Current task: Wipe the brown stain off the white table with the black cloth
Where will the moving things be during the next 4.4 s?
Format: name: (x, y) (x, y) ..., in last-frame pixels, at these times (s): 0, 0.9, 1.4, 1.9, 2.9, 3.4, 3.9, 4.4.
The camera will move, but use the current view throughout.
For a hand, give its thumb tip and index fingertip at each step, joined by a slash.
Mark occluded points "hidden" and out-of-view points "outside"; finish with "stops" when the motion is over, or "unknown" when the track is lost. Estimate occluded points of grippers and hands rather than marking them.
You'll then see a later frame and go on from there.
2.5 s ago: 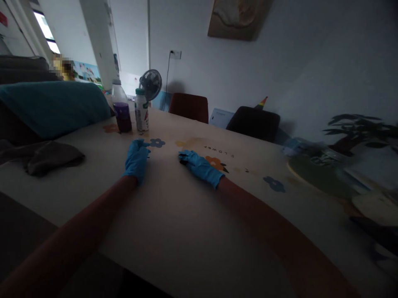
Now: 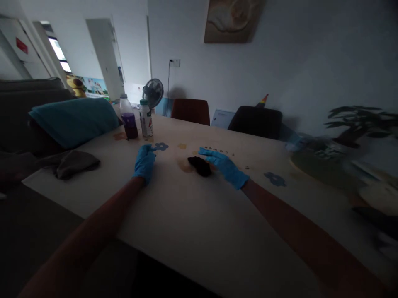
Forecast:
small black cloth: (200, 166) (208, 164) (243, 180) (194, 152) (199, 166) (203, 175) (169, 155) (193, 159)
left hand: (152, 155)/(152, 148) (208, 166)/(210, 167) (241, 183)/(242, 176) (189, 156)/(194, 154) unknown
right hand: (205, 158)/(196, 154) (311, 194)/(283, 182) (315, 189)/(276, 176) (317, 189)/(276, 178) (317, 187)/(290, 178) (314, 187)/(290, 181) (314, 188)/(287, 182) (323, 189)/(296, 182)

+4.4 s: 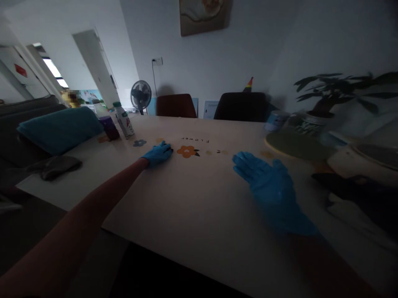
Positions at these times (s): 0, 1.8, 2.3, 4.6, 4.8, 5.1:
small black cloth: (169, 150) (143, 145) (177, 164) (245, 180) (242, 175) (194, 149)
left hand: (170, 150)/(169, 151) (145, 142)/(145, 141) (179, 166)/(181, 163) (248, 183)/(256, 179) (244, 176)/(250, 173) (195, 147)/(195, 149)
right hand: (272, 157)/(249, 155) (269, 158)/(247, 155) (264, 157)/(245, 155) (277, 159)/(262, 156) (282, 159)/(264, 156) (284, 159)/(265, 156)

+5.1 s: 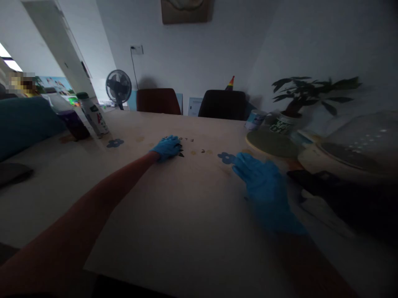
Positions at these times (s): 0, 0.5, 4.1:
small black cloth: (178, 148) (159, 146) (135, 144)
left hand: (179, 146)/(178, 148) (161, 145)/(161, 148) (139, 143)/(137, 147)
right hand: (263, 159)/(246, 156) (271, 156)/(251, 154) (252, 161)/(238, 157)

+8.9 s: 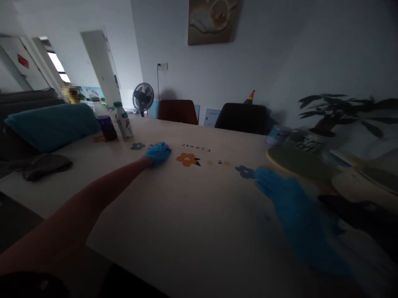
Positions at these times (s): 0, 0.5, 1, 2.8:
small black cloth: (168, 151) (156, 152) (225, 192) hidden
left hand: (169, 150)/(167, 152) (158, 151)/(157, 154) (228, 196)/(224, 194) unknown

